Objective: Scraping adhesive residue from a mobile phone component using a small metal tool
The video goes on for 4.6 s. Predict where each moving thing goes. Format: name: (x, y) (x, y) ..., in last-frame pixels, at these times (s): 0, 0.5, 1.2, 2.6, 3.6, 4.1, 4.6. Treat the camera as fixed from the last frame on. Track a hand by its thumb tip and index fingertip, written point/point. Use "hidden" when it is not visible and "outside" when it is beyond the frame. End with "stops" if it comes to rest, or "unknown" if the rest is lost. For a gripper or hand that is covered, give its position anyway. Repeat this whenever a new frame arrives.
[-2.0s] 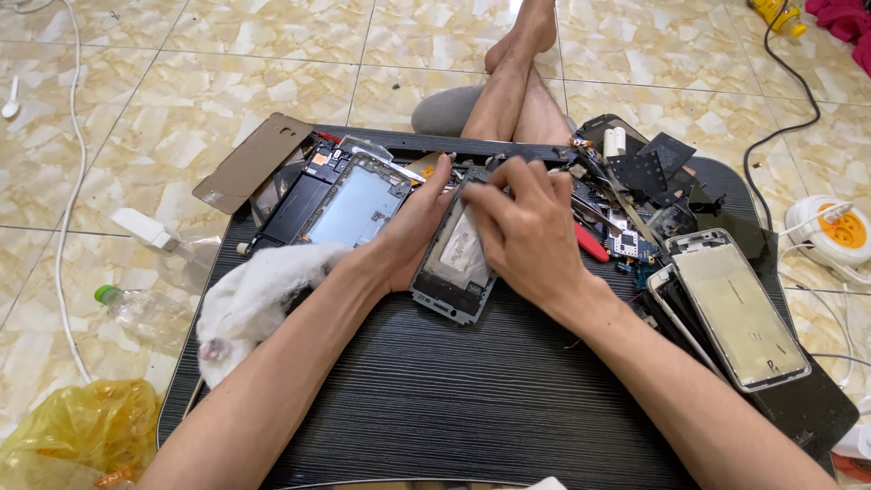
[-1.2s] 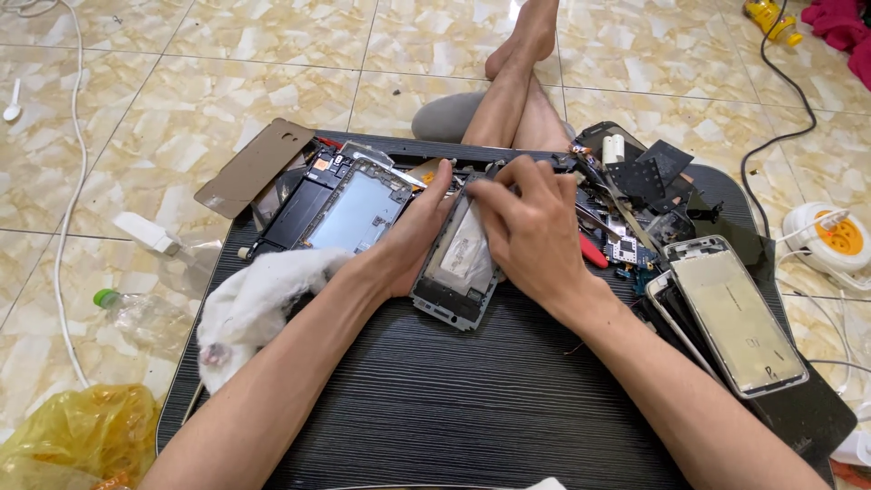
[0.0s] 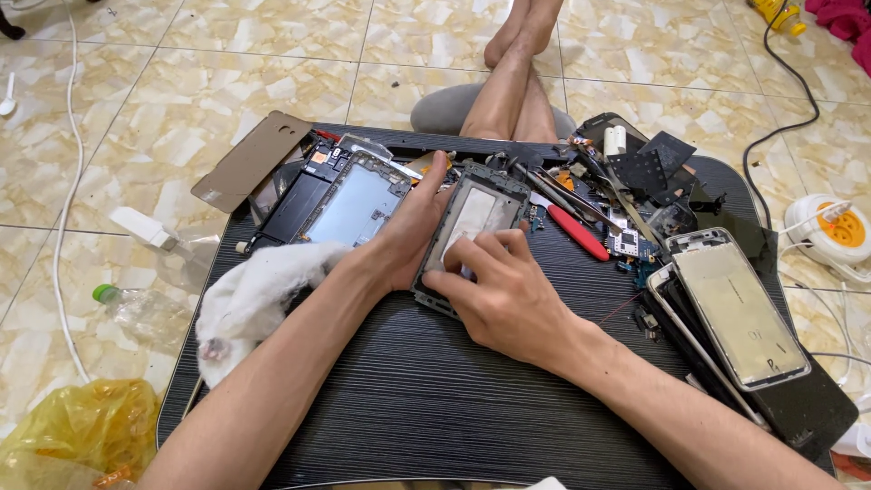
gray phone frame with white patch: (470, 240) (470, 239) (448, 201) stops
left hand: (448, 147)/(506, 187) (446, 153)/(501, 196) (429, 153)/(464, 149) (425, 166)/(465, 156) (397, 160)/(465, 157) stops
right hand: (439, 277)/(433, 282) (450, 261)/(441, 269) (485, 236)/(473, 232) (465, 250)/(455, 250) (472, 249)/(462, 249) (488, 232)/(478, 229) (489, 237)/(482, 234)

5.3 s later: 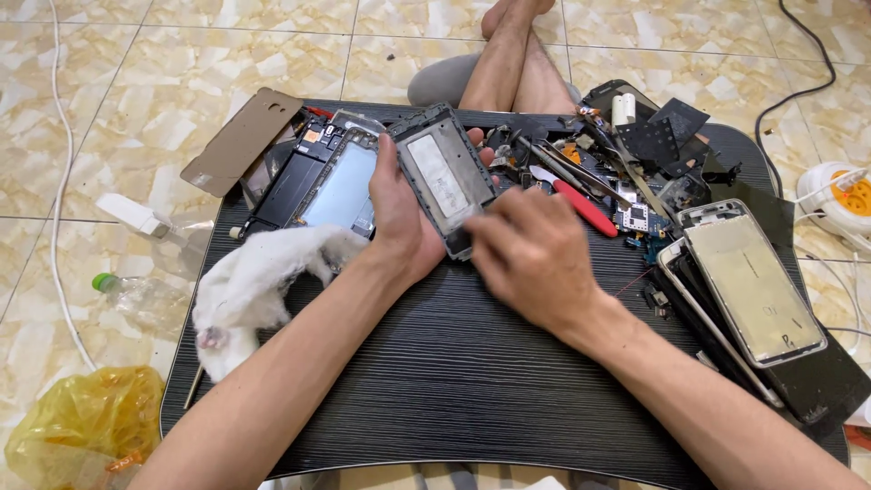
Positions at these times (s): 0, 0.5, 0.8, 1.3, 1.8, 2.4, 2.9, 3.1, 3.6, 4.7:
right hand: (476, 229)/(470, 228) (476, 232)/(468, 232) (476, 230)/(469, 229) (473, 230)/(464, 232) (482, 225)/(473, 224) (473, 228)/(463, 228) (495, 214)/(484, 212) (479, 225)/(471, 225) (470, 230)/(462, 233) (463, 228)/(452, 231)

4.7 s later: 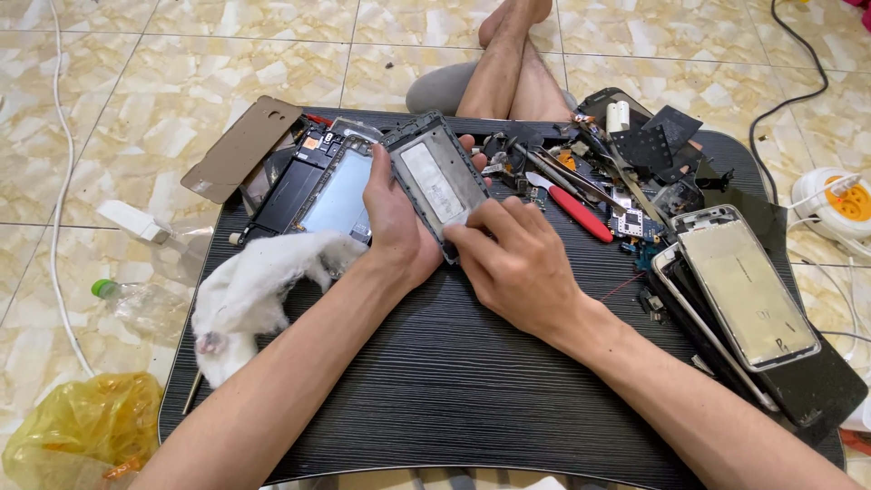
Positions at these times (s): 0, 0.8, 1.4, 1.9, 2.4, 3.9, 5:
gray phone frame with white patch: (438, 182) (436, 182) (437, 183) (436, 186) (445, 195) stops
left hand: (379, 145)/(453, 131) (378, 143)/(449, 129) (378, 143)/(451, 132) (379, 144)/(448, 132) (393, 137)/(468, 140) (399, 134)/(478, 148) (399, 133)/(479, 146)
right hand: (460, 233)/(450, 236) (458, 244)/(443, 246) (457, 240)/(447, 240) (466, 231)/(455, 236) (486, 210)/(475, 213) (491, 209)/(479, 216) (491, 208)/(479, 204)

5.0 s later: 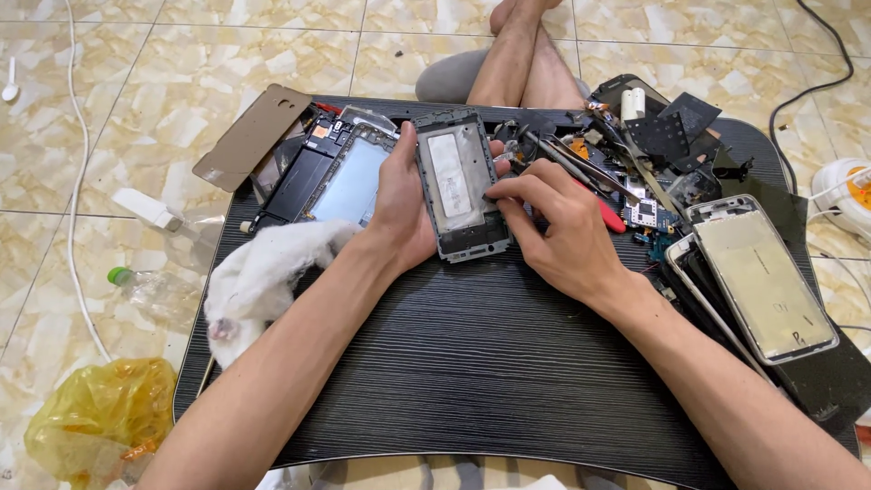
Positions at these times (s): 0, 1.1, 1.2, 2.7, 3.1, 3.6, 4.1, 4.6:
gray phone frame with white patch: (460, 186) (462, 188) (461, 187) (469, 195) (471, 205) (472, 204) (473, 194) (470, 189)
left hand: (407, 120)/(489, 134) (408, 121)/(489, 139) (407, 120)/(490, 137) (449, 122)/(492, 143) (458, 140)/(476, 160) (465, 133)/(483, 152) (458, 127)/(469, 139) (435, 128)/(465, 141)
right hand: (501, 196)/(489, 193) (501, 199)/(488, 202) (497, 214)/(484, 217) (492, 199)/(486, 204) (492, 204)/(486, 205) (500, 189)/(491, 191) (502, 197)/(489, 201) (501, 195)/(492, 204)

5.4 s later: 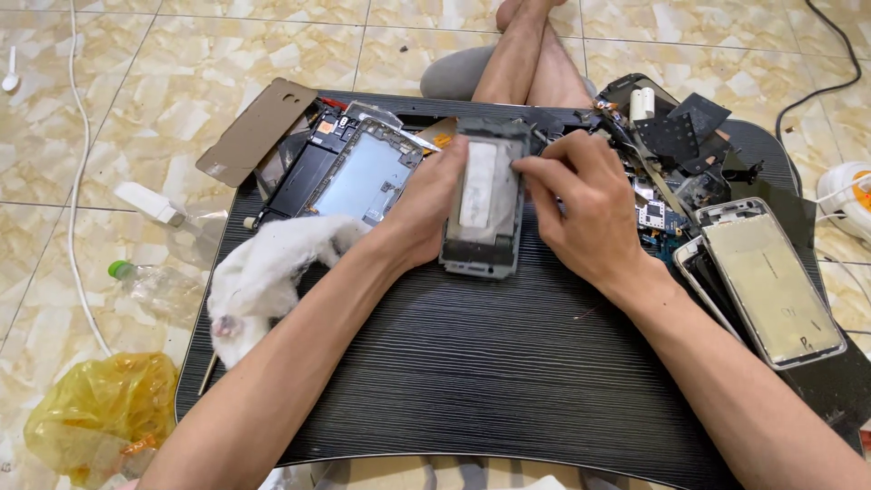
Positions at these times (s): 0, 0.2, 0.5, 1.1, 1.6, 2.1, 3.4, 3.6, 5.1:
gray phone frame with white patch: (486, 199) (485, 200) (486, 199) (489, 201) (503, 212) (505, 217) (477, 187) (457, 161) (450, 182)
left hand: (465, 133)/(498, 151) (469, 134)/(493, 146) (474, 136)/(490, 142) (474, 136)/(499, 145) (479, 129)/(523, 156) (491, 126)/(532, 169) (434, 123)/(473, 130) (400, 113)/(449, 110) (415, 132)/(441, 138)
right hand: (532, 167)/(519, 167) (519, 186)/(503, 192) (514, 183)/(502, 184) (526, 169)/(514, 170) (524, 158)/(515, 158) (512, 162)/(503, 159) (505, 188)/(492, 189) (554, 157)/(540, 156) (601, 161)/(604, 157)

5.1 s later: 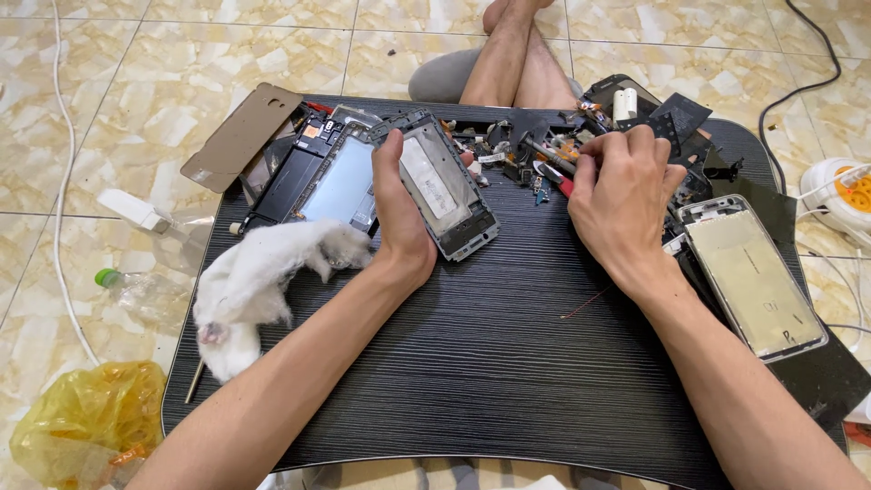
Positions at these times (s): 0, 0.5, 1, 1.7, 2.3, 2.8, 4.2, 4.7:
gray phone frame with white patch: (435, 186) (434, 188) (435, 187) (451, 189) (448, 185) (446, 183) (435, 179) (468, 203)
small metal scraping tool: hidden (524, 164) (513, 188) (491, 198) (512, 195) (498, 195) (463, 233) (480, 217)
left hand: (399, 137)/(425, 142) (396, 134)/(426, 142) (399, 132)/(418, 141) (413, 132)/(470, 134) (468, 187)/(439, 135) (470, 186)/(445, 136) (372, 132)/(446, 121) (428, 137)/(496, 147)
right hand: (585, 163)/(588, 159) (531, 173)/(527, 159) (507, 192)/(511, 186) (501, 201)/(499, 201) (512, 197)/(511, 194) (511, 199)/(503, 200) (487, 234)/(470, 239) (501, 212)/(486, 221)

